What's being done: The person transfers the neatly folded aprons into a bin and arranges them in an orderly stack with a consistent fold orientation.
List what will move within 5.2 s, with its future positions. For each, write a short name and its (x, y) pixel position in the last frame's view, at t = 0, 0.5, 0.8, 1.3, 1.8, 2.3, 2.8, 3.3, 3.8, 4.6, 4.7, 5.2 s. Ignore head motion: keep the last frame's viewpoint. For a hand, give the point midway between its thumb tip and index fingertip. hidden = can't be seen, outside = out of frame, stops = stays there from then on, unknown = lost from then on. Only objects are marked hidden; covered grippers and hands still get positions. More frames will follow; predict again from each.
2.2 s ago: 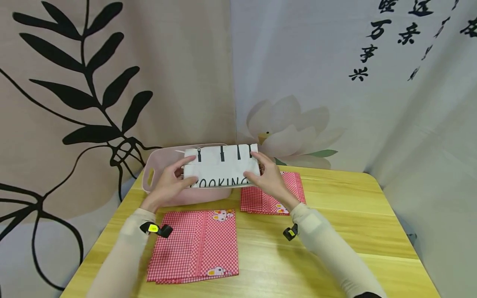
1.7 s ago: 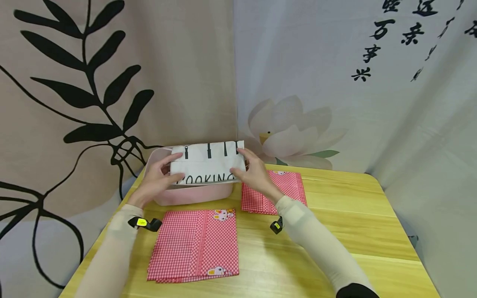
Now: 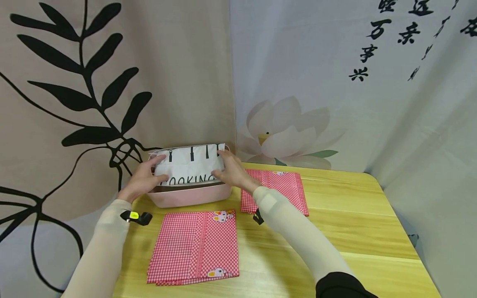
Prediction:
folded white apron with black print: (190, 166) (192, 177) stops
left hand: (163, 166) (165, 166) (169, 165) (173, 162) (180, 155) (192, 168) (206, 170) (228, 173) (252, 177) (274, 189) (274, 190) (271, 192)
right hand: (211, 160) (211, 162) (208, 162) (204, 162) (206, 156) (218, 172) (235, 175) (255, 177) (274, 181) (290, 183) stops

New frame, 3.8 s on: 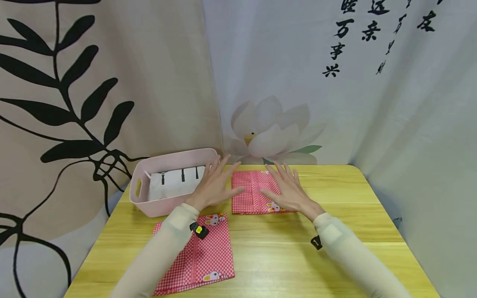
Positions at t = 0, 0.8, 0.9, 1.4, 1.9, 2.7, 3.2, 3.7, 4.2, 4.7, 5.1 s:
folded red gingham bunny apron: (262, 190) (262, 190) (262, 190) (262, 190) (262, 190) (267, 188) (267, 189) (270, 188) stops
left hand: (238, 175) (261, 185) (261, 186) (258, 188) (253, 190) (253, 192) (254, 192) (255, 190) (255, 191) (252, 190) (249, 190)
right hand: (259, 177) (276, 179) (276, 179) (277, 181) (274, 183) unknown

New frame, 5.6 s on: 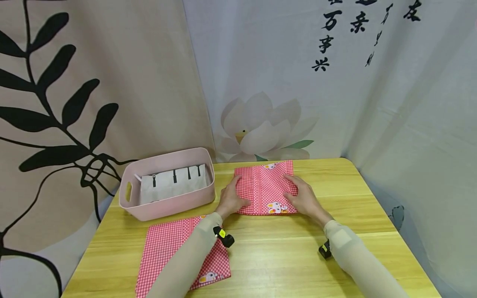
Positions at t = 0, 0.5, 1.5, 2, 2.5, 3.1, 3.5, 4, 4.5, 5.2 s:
folded red gingham bunny apron: (265, 189) (269, 185) (269, 174) (257, 171) (243, 168) (228, 164) (222, 158) (210, 154) (196, 152) (169, 157)
left hand: (242, 188) (246, 186) (244, 174) (231, 171) (218, 169) (202, 166) (195, 160) (183, 156) (168, 154) (140, 160)
right hand: (279, 184) (284, 180) (287, 169) (275, 165) (262, 162) (247, 157) (241, 150) (231, 146) (217, 143) (192, 148)

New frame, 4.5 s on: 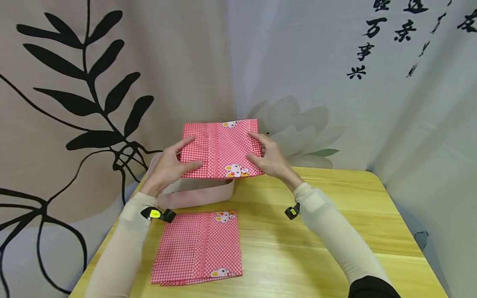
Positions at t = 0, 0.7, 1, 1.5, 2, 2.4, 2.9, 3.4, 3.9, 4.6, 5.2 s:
folded red gingham bunny apron: (221, 149) (196, 152) (189, 154) (189, 160) (191, 166) (191, 171) (193, 175) stops
left hand: (195, 148) (169, 151) (162, 153) (162, 160) (166, 166) (166, 172) (173, 169) (177, 168) (179, 173) (178, 184) (181, 207)
right hand: (242, 143) (218, 145) (211, 147) (209, 154) (210, 159) (211, 161) (209, 163) (207, 164) unknown

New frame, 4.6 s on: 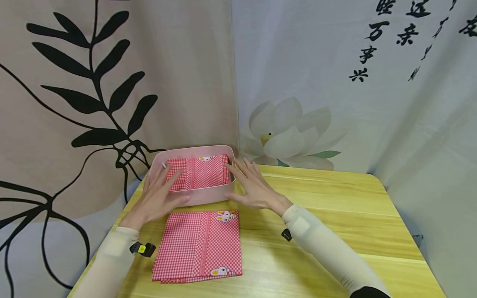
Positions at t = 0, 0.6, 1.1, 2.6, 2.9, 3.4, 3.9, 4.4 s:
left hand: (180, 183) (183, 206) (183, 220) unknown
right hand: (222, 179) (236, 196) (235, 215) (222, 237) (222, 238) (220, 239) (223, 234) (233, 229)

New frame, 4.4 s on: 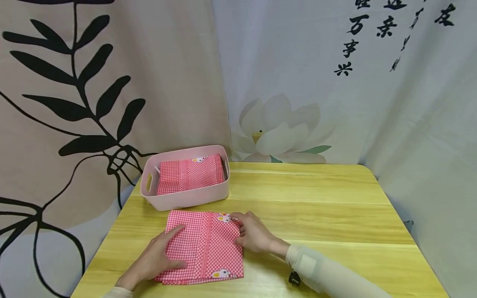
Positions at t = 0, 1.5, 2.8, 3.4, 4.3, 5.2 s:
folded red gingham bunny apron: (203, 246) (226, 239) (210, 204) (199, 187) (189, 169) (185, 163)
left hand: (183, 243) (204, 232) (184, 198) (174, 180) (163, 161) (160, 155)
right hand: (227, 228) (251, 217) (237, 183) (226, 168) (217, 150) (211, 145)

